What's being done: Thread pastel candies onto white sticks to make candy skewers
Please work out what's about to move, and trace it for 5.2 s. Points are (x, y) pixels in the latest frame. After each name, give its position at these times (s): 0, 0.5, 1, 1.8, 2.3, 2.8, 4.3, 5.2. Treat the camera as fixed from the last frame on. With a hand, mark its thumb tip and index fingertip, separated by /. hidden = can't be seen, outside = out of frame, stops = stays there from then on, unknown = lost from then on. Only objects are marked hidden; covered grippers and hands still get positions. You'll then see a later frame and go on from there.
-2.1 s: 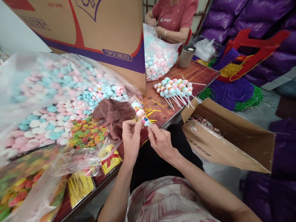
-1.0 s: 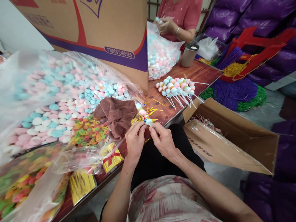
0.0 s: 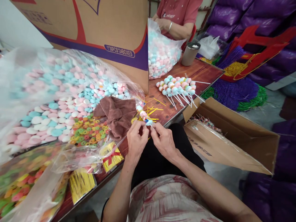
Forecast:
pastel candy skewer: (147, 119) (148, 115) (143, 120) (141, 122) (140, 123) (139, 123) (146, 117) (145, 116)
clear printed candy wrapper: (142, 113) (144, 109) (137, 115) (136, 115) (133, 116) (135, 119) (144, 115) (143, 113)
left hand: (145, 127)/(148, 128) (144, 123)/(145, 125) (134, 109)/(141, 114) (142, 112)/(145, 115) (143, 113)/(142, 116) (149, 119)/(147, 119) (142, 123)/(143, 124) (147, 127)/(151, 127)
right hand: (152, 128)/(150, 132) (153, 124)/(151, 128) (151, 131)/(147, 131) (150, 133)/(142, 124) (150, 135)/(144, 124) (149, 135)/(141, 126) (154, 130)/(154, 136) (151, 130)/(152, 137)

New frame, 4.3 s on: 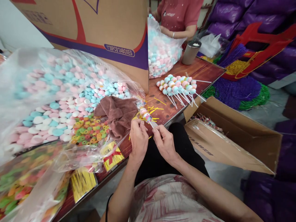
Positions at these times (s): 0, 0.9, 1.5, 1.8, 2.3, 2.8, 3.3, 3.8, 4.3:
pastel candy skewer: (147, 117) (145, 116) (139, 116) (141, 118) (139, 117) (129, 122) (134, 119) (136, 114) (140, 112)
clear printed candy wrapper: (145, 114) (143, 113) (137, 113) (139, 114) (136, 114) (127, 118) (135, 115) (136, 109) (141, 108)
gold twist tie: hidden hidden hidden hidden hidden hidden hidden (150, 100) (137, 121)
left hand: (143, 122)/(144, 124) (148, 126)/(151, 127) (145, 119)/(147, 120) (149, 121)/(152, 122) (147, 125)/(152, 119) (134, 128)/(136, 133) (136, 126)/(136, 122) (137, 121)/(135, 125) (140, 121)/(137, 123)
right hand: (154, 129)/(154, 136) (151, 130)/(152, 136) (148, 131)/(149, 137) (148, 133)/(152, 142) (147, 125)/(148, 131) (136, 135)/(139, 144) (155, 105)/(153, 107) (155, 100)/(153, 101) (141, 121)/(141, 123)

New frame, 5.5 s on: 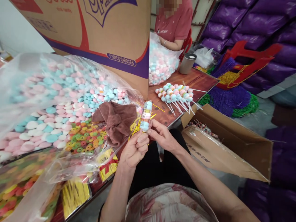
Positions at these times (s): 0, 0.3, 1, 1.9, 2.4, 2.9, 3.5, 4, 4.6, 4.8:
pastel candy skewer: (145, 121) (148, 121) (145, 120) (156, 121) (227, 108) hidden hidden hidden hidden hidden
clear printed candy wrapper: (146, 117) (149, 117) (145, 115) (155, 117) (230, 104) hidden hidden hidden hidden hidden
gold twist tie: (143, 132) (145, 130) (144, 128) (157, 129) (218, 116) hidden hidden hidden hidden hidden
brown cloth: (115, 120) (115, 120) (115, 120) (115, 120) (113, 116) (109, 112) (111, 119) stops
clear printed candy wrapper: hidden hidden hidden hidden hidden hidden (130, 105) (131, 103) (138, 108) (141, 110)
left hand: (145, 130)/(140, 135) (146, 128)/(146, 128) (145, 129)/(145, 128) (157, 126)/(161, 129) (142, 123)/(141, 117) (107, 116)/(105, 120) (140, 114)/(146, 115) (134, 109)/(138, 105) (136, 106)/(137, 108) (141, 108)/(142, 110)
right hand: (148, 129)/(150, 132) (150, 129)/(152, 130) (152, 130)/(145, 130) (163, 128)/(160, 134) (210, 122)/(204, 121) (155, 128)/(151, 126) (137, 106)/(130, 104) (133, 100)/(122, 100) (155, 112)/(150, 111) (148, 112)/(148, 112)

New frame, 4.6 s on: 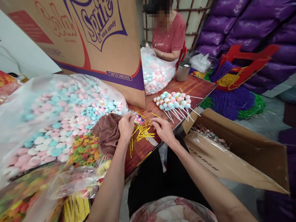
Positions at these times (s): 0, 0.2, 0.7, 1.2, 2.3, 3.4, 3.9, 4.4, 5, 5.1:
clear printed candy wrapper: (137, 118) (140, 120) (145, 127) (153, 128) (146, 128) (143, 127) (140, 130) stops
pastel candy skewer: hidden hidden hidden hidden (172, 105) (168, 131) (159, 134) (159, 136) (157, 139) (158, 137)
left hand: (135, 116)/(136, 117) (139, 118)/(141, 120) (145, 126)/(146, 125) (148, 125)/(148, 125) (140, 124)/(139, 126) (139, 122)/(139, 125) (140, 125)/(140, 126) stops
right hand: (153, 122)/(149, 120) (146, 122)/(146, 122) (151, 128)/(155, 132) (159, 124)/(164, 135) (170, 112)/(171, 118) (185, 133)/(181, 134) (175, 140)/(171, 142) (174, 141)/(171, 144) (171, 144)/(167, 146) (171, 143)/(167, 145)

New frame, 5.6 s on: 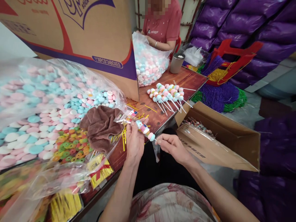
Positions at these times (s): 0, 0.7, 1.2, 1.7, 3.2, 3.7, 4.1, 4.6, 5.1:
clear printed candy wrapper: (129, 121) (141, 122) (141, 120) (140, 118) (103, 127) (123, 123) (133, 118) (135, 118) (141, 118)
pastel candy skewer: (147, 133) (145, 127) (144, 124) (142, 121) (104, 132) (122, 127) (133, 122) (135, 122) (141, 123)
gold twist tie: hidden hidden hidden hidden (122, 146) (132, 129) (133, 132) stops
left hand: (136, 119)/(138, 119) (145, 122)/(148, 124) (145, 120)/(147, 122) (149, 124)/(152, 124) (109, 139)/(107, 144) (123, 133)/(119, 135) (135, 132)/(129, 133) (134, 129)/(132, 135) (138, 130)/(135, 132)
right hand: (157, 140)/(157, 145) (153, 135)/(152, 141) (151, 133)/(152, 141) (150, 137)/(154, 145) (124, 140)/(127, 142) (130, 125)/(131, 119) (134, 130)/(138, 131) (136, 130)/(139, 133) (142, 132)/(146, 136)

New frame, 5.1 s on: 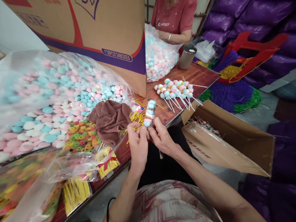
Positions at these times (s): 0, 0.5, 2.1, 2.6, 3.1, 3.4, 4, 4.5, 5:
clear printed candy wrapper: (149, 113) (146, 113) (231, 119) hidden hidden hidden hidden hidden hidden
pastel candy skewer: (148, 118) (146, 118) (231, 121) hidden hidden hidden hidden hidden hidden
gold twist tie: (141, 127) (148, 129) hidden hidden hidden hidden hidden hidden hidden
clear printed candy wrapper: hidden hidden (137, 105) (144, 108) (154, 116) (155, 118) (141, 118) (130, 117) (128, 116)
pastel candy skewer: hidden hidden hidden hidden hidden hidden hidden (167, 95) (162, 115)
left hand: (146, 125)/(143, 127) (148, 126)/(146, 127) (145, 106)/(140, 102) (146, 104)/(145, 105) (150, 116)/(156, 120) (152, 113)/(150, 112) (143, 113)/(140, 114) (133, 114)/(132, 116) (128, 112)/(129, 115)
right hand: (150, 127)/(154, 131) (155, 126)/(152, 130) (206, 116)/(202, 116) (160, 119)/(157, 119) (157, 113)/(161, 119) (160, 115)/(162, 123) (153, 114)/(159, 126) (172, 100)/(170, 100) (176, 122)/(174, 125)

